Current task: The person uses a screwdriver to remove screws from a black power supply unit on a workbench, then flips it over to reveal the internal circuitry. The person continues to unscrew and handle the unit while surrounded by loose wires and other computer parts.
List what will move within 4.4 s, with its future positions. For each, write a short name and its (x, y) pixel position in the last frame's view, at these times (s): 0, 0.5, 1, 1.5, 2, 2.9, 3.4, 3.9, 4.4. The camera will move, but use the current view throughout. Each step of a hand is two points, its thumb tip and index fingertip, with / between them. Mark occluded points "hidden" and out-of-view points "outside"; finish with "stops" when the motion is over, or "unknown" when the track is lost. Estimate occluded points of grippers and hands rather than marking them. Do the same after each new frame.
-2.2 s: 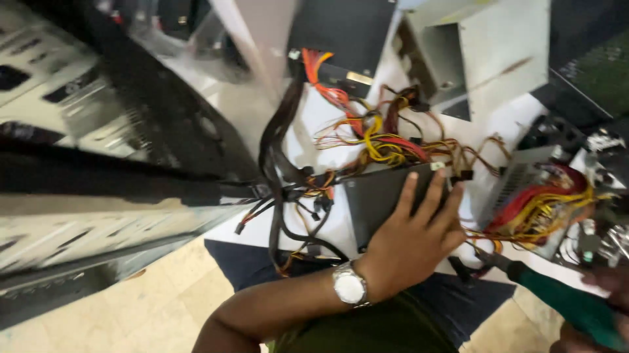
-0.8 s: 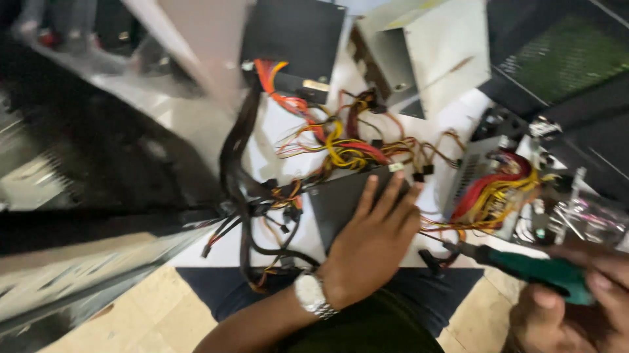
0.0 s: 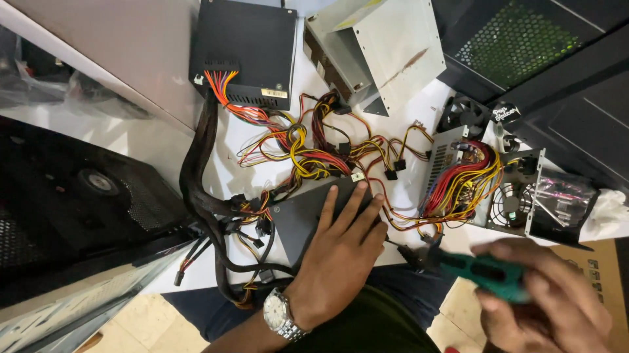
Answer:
green-handled screwdriver: (456, 265) (452, 263) (450, 259) (452, 253) (456, 255) (450, 251) (452, 253) (455, 261) (524, 276)
left hand: (380, 243)/(381, 230) (380, 238)/(377, 239) (381, 238)/(377, 235) (381, 239)/(377, 236) (377, 238)/(376, 239) (380, 241)/(377, 241) (380, 240)/(377, 241) (378, 240)/(382, 229) (378, 179)/(383, 191)
right hand: (481, 299)/(525, 268) (472, 300)/(531, 265) (502, 282)/(520, 247) (492, 285)/(518, 261) (501, 287)/(518, 263) (482, 293)/(503, 267) (502, 291)/(514, 256) (503, 281)/(491, 261) (613, 310)/(613, 279)

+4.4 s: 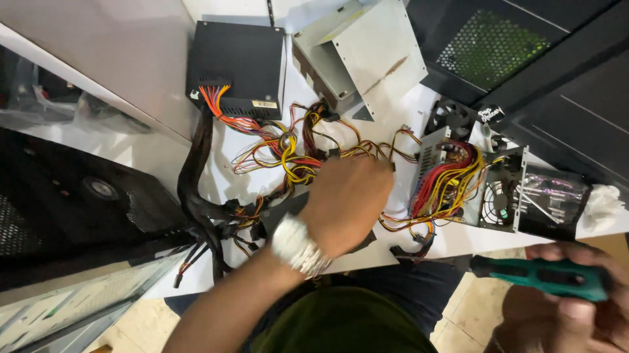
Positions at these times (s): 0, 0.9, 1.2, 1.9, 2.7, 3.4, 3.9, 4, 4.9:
green-handled screwdriver: (506, 271) (511, 281) (482, 263) (436, 218) (433, 209) (419, 207) (415, 209) (414, 208) (397, 221)
black Power Core power supply unit: (318, 227) (325, 229) (321, 224) (318, 246) (325, 242) stops
black computer tower case: (79, 245) (79, 245) (79, 245) (79, 245) (79, 245) outside outside outside (80, 235)
left hand: (367, 184)/(372, 195) (402, 173)/(383, 157) (379, 256)/(336, 179) (350, 290)/(341, 208) (242, 300)/(221, 312) (113, 259)/(105, 334) (108, 268)/(107, 333) (115, 269)/(84, 313) (314, 305)/(280, 273)
right hand: (588, 300)/(590, 271) (599, 301)/(613, 267) (565, 262)/(572, 236) (448, 223)/(494, 199) (420, 205)/(413, 189) (419, 202)/(412, 194) (411, 211)/(412, 194) (411, 210)/(413, 191) (409, 232)/(442, 209)

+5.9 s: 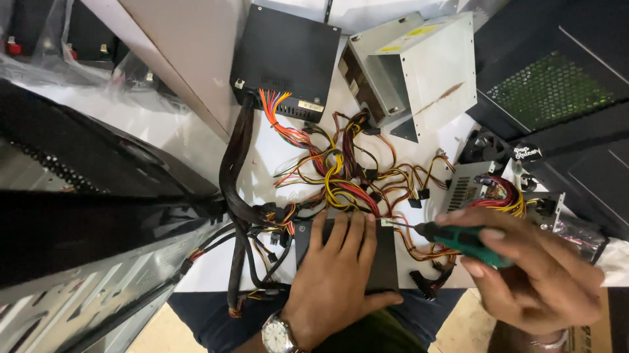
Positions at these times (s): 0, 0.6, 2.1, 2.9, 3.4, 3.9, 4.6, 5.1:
green-handled screwdriver: (447, 235) (450, 228) (453, 221) (456, 219) (466, 214) (435, 193) (328, 279) (324, 281)
left hand: (404, 299)/(372, 216) (406, 299)/(374, 214) (466, 251)/(462, 209) (453, 230)/(463, 205) (462, 233)/(453, 209) (451, 219)/(430, 195) (364, 270)/(332, 260) (357, 276)/(325, 265)
right hand: (473, 265)/(480, 230) (471, 240)/(495, 214) (486, 240)/(493, 212) (453, 248)/(508, 205) (475, 257)/(526, 199) (466, 217)/(473, 201) (399, 220)/(389, 223) (400, 230)/(383, 218)

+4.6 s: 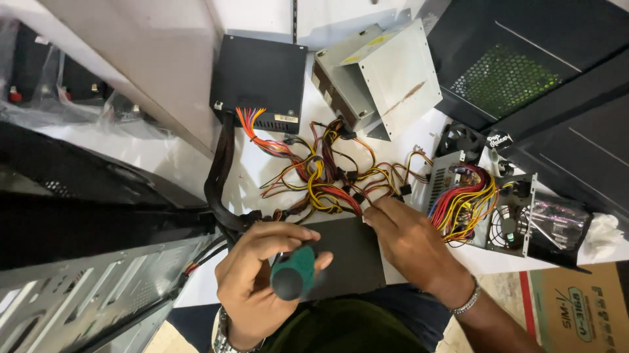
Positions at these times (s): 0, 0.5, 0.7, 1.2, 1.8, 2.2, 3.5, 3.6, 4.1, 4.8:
green-handled screwdriver: (297, 267) (295, 270) (298, 272) (292, 266) (301, 267) (370, 297) (335, 220) (328, 222) (291, 234) (304, 225)
left hand: (330, 256)/(298, 248) (326, 264)/(294, 255) (327, 265)/(296, 255) (320, 260)/(295, 253) (314, 268)/(301, 252) (356, 302)/(348, 274) (333, 263)/(289, 225) (333, 264)/(289, 225) (333, 264)/(287, 225) (303, 243)/(294, 189)
right hand: (376, 215)/(367, 218) (379, 225)/(361, 215) (376, 224)/(360, 220) (438, 163)/(410, 170) (413, 186)/(405, 177) (369, 318)/(372, 280) (349, 234)/(383, 201) (345, 240)/(365, 205) (301, 257)/(288, 232) (300, 239)/(301, 197)

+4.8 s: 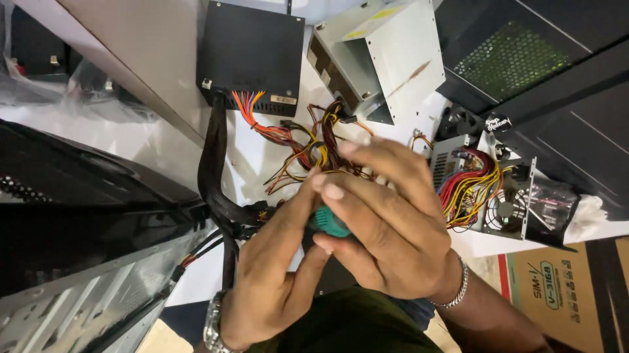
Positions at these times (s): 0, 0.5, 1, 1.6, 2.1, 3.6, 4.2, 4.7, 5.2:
green-handled screwdriver: (328, 221) (327, 210) (324, 189) (342, 225) (318, 200) (423, 251) (429, 251) (442, 253) (447, 260)
black Power Core power supply unit: (339, 250) (339, 250) (339, 250) (339, 250) (339, 250) (324, 269) (327, 272) (323, 275) (325, 277)
left hand: (324, 240)/(312, 179) (347, 239)/(342, 183) (357, 186)/(325, 172) (383, 217)/(381, 199) (353, 193)/(325, 170) (336, 333)/(312, 216) (341, 321)/(349, 221) (333, 317)/(357, 229) (336, 325)/(354, 231)
right hand: (326, 237)/(330, 191) (345, 259)/(352, 207) (315, 276)/(328, 213) (328, 269)/(321, 232) (315, 277)/(327, 208) (448, 273)/(430, 239) (454, 248)/(433, 278) (461, 261)/(439, 243) (454, 281)/(440, 240)

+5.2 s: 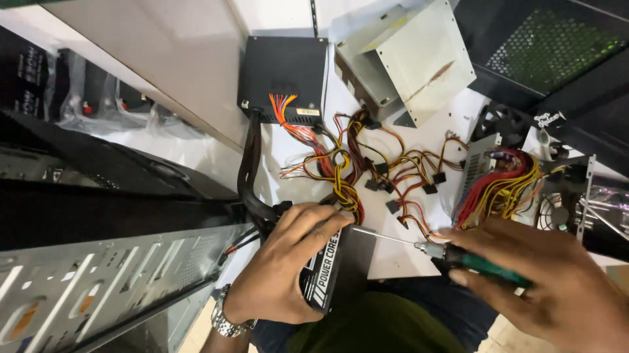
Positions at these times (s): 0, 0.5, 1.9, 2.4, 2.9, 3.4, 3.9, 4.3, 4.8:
green-handled screwdriver: (448, 255) (444, 250) (444, 240) (445, 232) (445, 223) (446, 220) (448, 220) (446, 219) (448, 224)
black Power Core power supply unit: (332, 265) (331, 259) (335, 266) (335, 260) (335, 252) stops
left hand: (335, 306)/(351, 222) (335, 298)/(347, 215) (335, 305)/(341, 215) (342, 306)/(337, 212) (347, 299)/(337, 209) (350, 298)/(337, 209) (354, 299)/(337, 209) (350, 292)/(336, 208) (350, 298)/(335, 207)
right hand: (457, 276)/(440, 234) (461, 273)/(439, 236) (474, 247)/(453, 222) (458, 245)/(447, 215) (464, 213)/(455, 204) (456, 237)/(446, 198) (459, 228)/(453, 205) (461, 242)/(443, 199) (468, 218)/(444, 211)

